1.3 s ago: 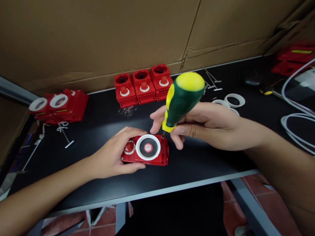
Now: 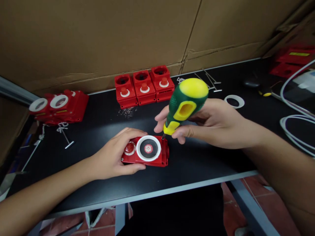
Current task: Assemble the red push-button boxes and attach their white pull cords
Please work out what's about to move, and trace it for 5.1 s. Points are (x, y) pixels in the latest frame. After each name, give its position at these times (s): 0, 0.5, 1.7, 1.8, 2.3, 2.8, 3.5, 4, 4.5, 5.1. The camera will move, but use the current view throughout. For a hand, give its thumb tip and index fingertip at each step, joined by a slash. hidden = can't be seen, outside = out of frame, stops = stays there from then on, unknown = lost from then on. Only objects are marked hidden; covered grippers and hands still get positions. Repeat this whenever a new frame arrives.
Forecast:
green and yellow screwdriver: (182, 108) (184, 116) (165, 111) (165, 111) (166, 114) (166, 107) (189, 115) (186, 111) (184, 111) (176, 107)
right hand: (168, 140)/(158, 128) (159, 150)/(163, 135) (166, 136)/(154, 136) (165, 137)/(155, 137) (161, 145)/(164, 133) (167, 136)/(146, 129) (158, 149)/(161, 133) (171, 144)/(162, 137) (162, 148)/(175, 133) (165, 142)/(163, 136)

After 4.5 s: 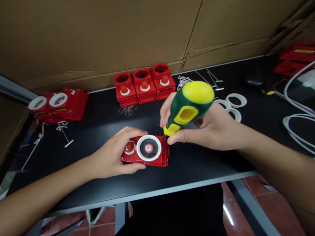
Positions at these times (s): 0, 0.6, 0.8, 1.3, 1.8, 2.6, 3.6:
green and yellow screwdriver: (186, 109) (177, 106) (179, 108) (184, 107) (180, 118) (181, 110) (174, 112)
right hand: (162, 148)/(176, 132) (165, 141)/(164, 136) (162, 146)/(172, 135) (165, 148)/(161, 137) (159, 152)/(175, 134) (163, 148)/(174, 132) (167, 143)/(166, 134)

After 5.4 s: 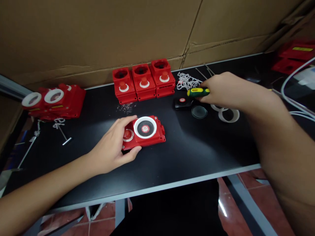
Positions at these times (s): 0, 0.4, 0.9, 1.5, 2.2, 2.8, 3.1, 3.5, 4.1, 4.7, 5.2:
green and yellow screwdriver: (199, 92) (195, 95) (189, 109) (180, 129) (176, 137) (177, 140) (190, 131) (224, 96) (229, 97) (205, 92) (197, 90)
right hand: (191, 98)/(202, 98) (194, 100)/(194, 100) (180, 114)/(177, 107) (169, 129)/(162, 131) (167, 133)/(165, 137) (172, 135)/(162, 136) (177, 129)/(170, 132) (177, 108)/(191, 109) (181, 120)/(188, 117) (173, 128)/(164, 103) (173, 124)/(159, 102)

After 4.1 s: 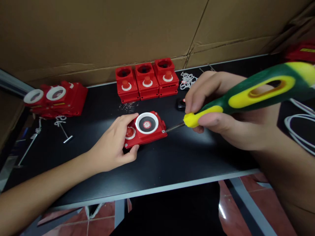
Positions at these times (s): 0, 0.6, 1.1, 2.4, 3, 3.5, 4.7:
green and yellow screwdriver: (241, 97) (214, 92) (205, 89) (205, 96) (205, 110) (211, 110) (199, 94)
right hand: (188, 120)/(194, 117) (178, 128)/(170, 102) (178, 124)/(164, 101) (178, 127)/(163, 125) (173, 139)/(166, 134) (164, 143)/(174, 119) (174, 133)/(167, 115)

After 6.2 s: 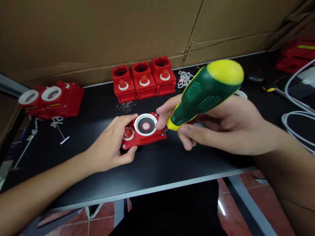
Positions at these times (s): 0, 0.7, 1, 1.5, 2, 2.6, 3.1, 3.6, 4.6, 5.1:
green and yellow screwdriver: (199, 97) (202, 113) (182, 122) (191, 111) (198, 113) (198, 118) (189, 111) (196, 105) (198, 109) (199, 113)
right hand: (173, 138)/(153, 123) (167, 153)/(163, 135) (176, 144)/(161, 138) (166, 149)/(167, 126) (173, 147)/(166, 137) (169, 147)/(159, 133) (159, 148)/(169, 126) (175, 134)/(162, 132) (171, 140)/(161, 133) (169, 144)/(164, 133)

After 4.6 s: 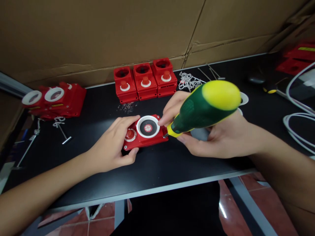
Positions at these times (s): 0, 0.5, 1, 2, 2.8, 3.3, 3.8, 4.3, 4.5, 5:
green and yellow screwdriver: (199, 110) (200, 114) (202, 113) (190, 107) (204, 112) (194, 112) (203, 114) (199, 109) (202, 110) (199, 115)
right hand: (172, 141)/(163, 134) (170, 145)/(165, 134) (167, 149)/(180, 136) (170, 142)/(160, 130) (164, 152)/(163, 122) (176, 144)/(164, 138) (165, 155)/(171, 125) (175, 141)/(163, 133) (168, 147)/(163, 133) (167, 147)/(167, 137)

